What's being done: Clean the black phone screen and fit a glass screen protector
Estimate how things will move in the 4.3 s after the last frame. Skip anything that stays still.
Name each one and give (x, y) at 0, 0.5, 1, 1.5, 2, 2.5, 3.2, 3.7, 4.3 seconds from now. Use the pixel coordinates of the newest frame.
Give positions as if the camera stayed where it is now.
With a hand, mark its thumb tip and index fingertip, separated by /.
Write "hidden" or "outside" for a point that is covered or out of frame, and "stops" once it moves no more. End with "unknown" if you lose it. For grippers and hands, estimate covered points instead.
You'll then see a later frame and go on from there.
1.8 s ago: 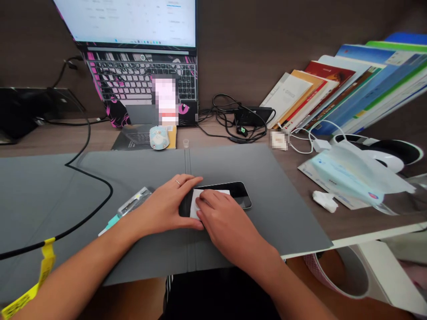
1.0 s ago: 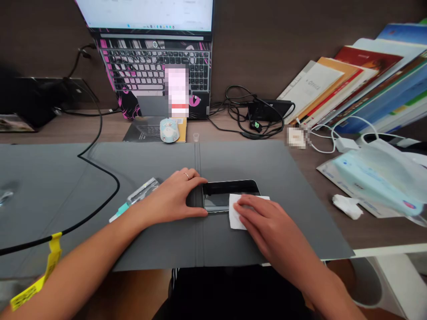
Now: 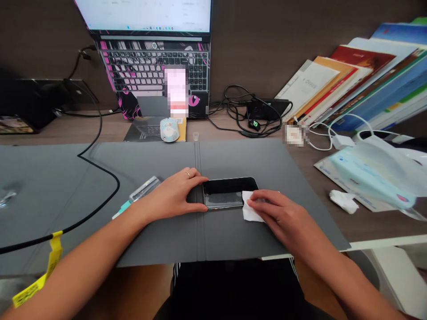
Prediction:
folded white cleaning wipe: (256, 205) (232, 202) (238, 209) (251, 189) (223, 186) (264, 188) (259, 191) (275, 204) (250, 187)
left hand: (207, 206)/(210, 181) (208, 206)/(211, 181) (209, 208)/(210, 181) (209, 207)/(209, 182) (211, 215)/(206, 177) (211, 209)/(207, 182) stops
right hand: (261, 205)/(248, 207) (230, 208)/(220, 208) (233, 223)/(222, 212) (244, 194)/(240, 192) (214, 201)/(211, 203) (259, 192)/(253, 190) (260, 195)/(254, 194) (268, 208)/(257, 206) (240, 193)/(237, 192)

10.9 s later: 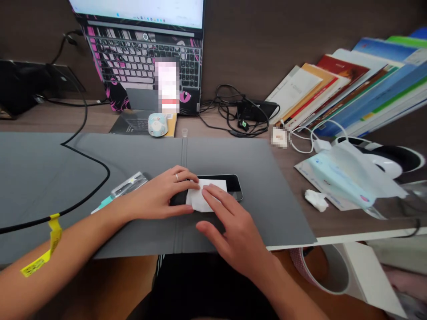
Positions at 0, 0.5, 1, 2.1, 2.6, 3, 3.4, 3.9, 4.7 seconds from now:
folded white cleaning wipe: (207, 195) (238, 188) (206, 188) (223, 196) (206, 188) (212, 183) (197, 188) (200, 192) (202, 185)
left hand: (193, 208)/(202, 191) (191, 196)/(197, 179) (192, 207)/(201, 174) (192, 202)/(200, 173) (190, 202)/(198, 173) (192, 201)/(201, 169) (194, 201)/(200, 167) (195, 207)/(200, 170) (194, 204)/(199, 166)
right hand: (198, 227)/(198, 191) (220, 220)/(226, 181) (186, 233)/(195, 180) (213, 204)/(208, 196) (204, 184)/(204, 187) (208, 177)/(212, 182) (195, 186)/(200, 192) (195, 189)/(198, 195) (200, 180)/(204, 187)

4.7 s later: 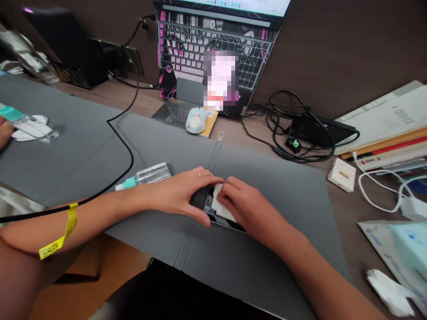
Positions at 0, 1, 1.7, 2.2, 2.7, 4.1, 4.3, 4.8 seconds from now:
folded white cleaning wipe: (223, 205) (226, 207) (210, 217) (225, 213) (235, 215) (253, 216) (224, 211) (219, 203)
left hand: (209, 226)/(227, 183) (207, 193)/(209, 192) (207, 193)/(210, 192) (208, 194)/(211, 191) (208, 195)/(211, 191) (210, 198)/(213, 192) (210, 198)/(214, 193) (208, 191)/(217, 184)
right hand: (222, 198)/(225, 208) (218, 197)/(219, 204) (212, 208)/(214, 216) (221, 203)/(224, 212) (229, 204)/(235, 212) (245, 206)/(248, 212) (220, 203)/(222, 211) (217, 196)/(219, 202)

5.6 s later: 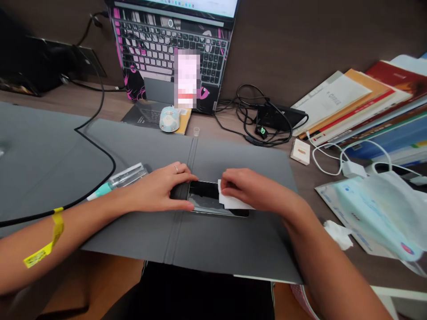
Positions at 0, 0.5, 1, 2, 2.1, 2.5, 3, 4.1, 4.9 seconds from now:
folded white cleaning wipe: (233, 197) (239, 199) (223, 200) (227, 203) (229, 207) (212, 200) (198, 205) (196, 199) (193, 207)
left hand: (194, 206)/(200, 181) (192, 212)/(200, 181) (193, 213)/(200, 181) (193, 213)/(200, 181) (193, 213)/(200, 181) (193, 212)/(199, 183) (194, 211)/(196, 186) stops
right hand: (222, 188)/(224, 193) (224, 188)/(225, 194) (216, 191)/(218, 197) (215, 193)/(218, 199) (213, 195)/(216, 200) (204, 189)/(205, 193) (196, 194)/(198, 199) (190, 191)/(191, 195) (192, 195)/(192, 199)

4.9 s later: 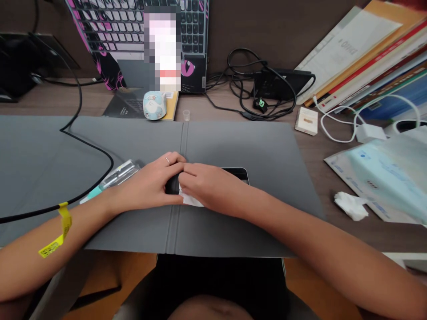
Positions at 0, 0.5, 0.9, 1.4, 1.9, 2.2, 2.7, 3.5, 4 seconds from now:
folded white cleaning wipe: (191, 196) (195, 196) (199, 192) (212, 192) (228, 189) (237, 187) (238, 188) (238, 190) (236, 183)
left hand: (188, 196)/(190, 175) (189, 197)/(192, 174) (190, 198)/(195, 171) (189, 199)/(196, 169) stops
right hand: (187, 183)/(189, 187) (190, 182)/(192, 185) (195, 182)/(197, 186) (207, 181)/(211, 186) (221, 181)/(226, 186) (228, 181)/(234, 186) (227, 183)/(233, 188) (231, 181)/(235, 187) (222, 175)/(226, 180)

